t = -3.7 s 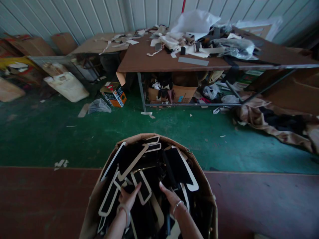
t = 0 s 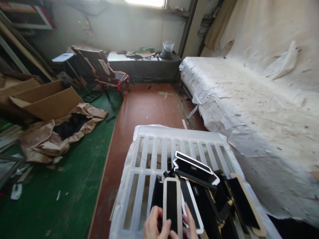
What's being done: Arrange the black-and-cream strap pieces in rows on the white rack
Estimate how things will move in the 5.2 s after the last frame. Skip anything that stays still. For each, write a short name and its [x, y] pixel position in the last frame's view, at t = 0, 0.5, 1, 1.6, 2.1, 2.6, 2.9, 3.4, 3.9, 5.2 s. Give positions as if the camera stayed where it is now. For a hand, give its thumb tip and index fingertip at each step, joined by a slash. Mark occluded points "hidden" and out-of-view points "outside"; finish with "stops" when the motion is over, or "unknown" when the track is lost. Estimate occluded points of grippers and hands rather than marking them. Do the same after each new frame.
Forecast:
black-and-cream strap piece: [172, 207] [164, 167] [145, 143] [143, 142] [143, 144] [140, 148] [140, 148] [140, 148] [139, 152] [139, 152]
black-and-cream strap piece: hidden hidden hidden hidden hidden hidden hidden [156, 182] [160, 191] hidden
left hand: [169, 220]/[164, 223] [138, 174]/[140, 169] [129, 153]/[135, 147] [130, 151]/[133, 147] [129, 151]/[133, 146] [130, 150]/[133, 147] [130, 150]/[133, 147] [138, 148]/[143, 142] [135, 159]/[143, 143] [140, 158]/[144, 142]

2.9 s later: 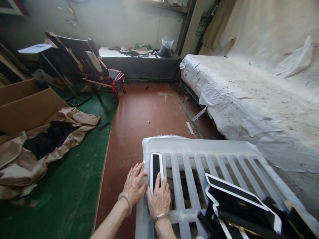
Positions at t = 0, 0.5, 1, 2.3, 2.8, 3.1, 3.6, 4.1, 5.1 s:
black-and-cream strap piece: [157, 177] [157, 177] [157, 184] stops
black-and-cream strap piece: hidden outside outside hidden [193, 205] [185, 184] [173, 185] stops
left hand: [143, 184]/[147, 178] [155, 179]/[160, 167] [152, 198]/[160, 168] [161, 196]/[161, 167] [163, 198]/[163, 168] [167, 193]/[164, 168] [166, 183]/[165, 167] [165, 181]/[168, 167] [164, 180]/[169, 168]
right hand: [152, 186]/[159, 175] [153, 189]/[158, 176] outside/[205, 236] unknown

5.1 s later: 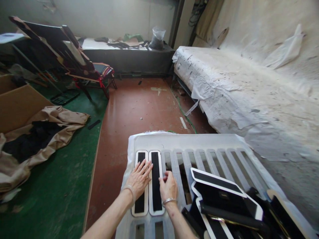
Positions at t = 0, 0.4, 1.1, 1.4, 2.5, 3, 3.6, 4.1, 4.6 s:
black-and-cream strap piece: [217, 181] [217, 181] [219, 183] [221, 179] [235, 195] outside stops
left hand: [149, 178]/[154, 165] [151, 179]/[157, 168] [174, 208]/[177, 186] [175, 208]/[175, 185] [169, 187]/[168, 171] [157, 157]/[153, 151] [158, 154]/[153, 151] [155, 154]/[153, 151] [155, 181]/[159, 175]
right hand: [164, 178]/[164, 174] [173, 188]/[171, 183] [222, 195]/[216, 175] [225, 190]/[224, 176] [240, 206]/[242, 205] [170, 212]/[171, 210] [163, 203]/[166, 210] [164, 200]/[165, 209] [188, 209]/[188, 206]

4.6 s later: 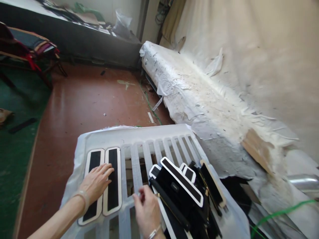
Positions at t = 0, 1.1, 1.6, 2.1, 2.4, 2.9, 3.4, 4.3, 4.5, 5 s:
left hand: [107, 179]/[113, 172] outside outside outside outside outside outside outside outside outside
right hand: [138, 194]/[138, 192] outside outside outside outside outside outside outside outside outside

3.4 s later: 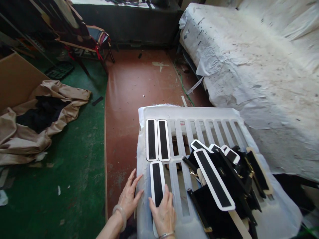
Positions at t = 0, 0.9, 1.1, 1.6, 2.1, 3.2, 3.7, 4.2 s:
black-and-cream strap piece: [214, 179] [214, 179] [214, 179] [214, 179] [222, 174] [193, 203] [181, 197] [177, 200]
left hand: [140, 188]/[142, 175] [141, 188]/[142, 175] [142, 186]/[144, 177] [155, 184]/[161, 180] [162, 189]/[166, 181] [158, 192]/[163, 181] stops
right hand: [155, 196]/[167, 186] [152, 198]/[162, 187] [154, 197]/[162, 186] [193, 193]/[196, 181] [224, 183]/[234, 171] [201, 204]/[192, 215] [182, 195]/[178, 202] [172, 197]/[169, 198]

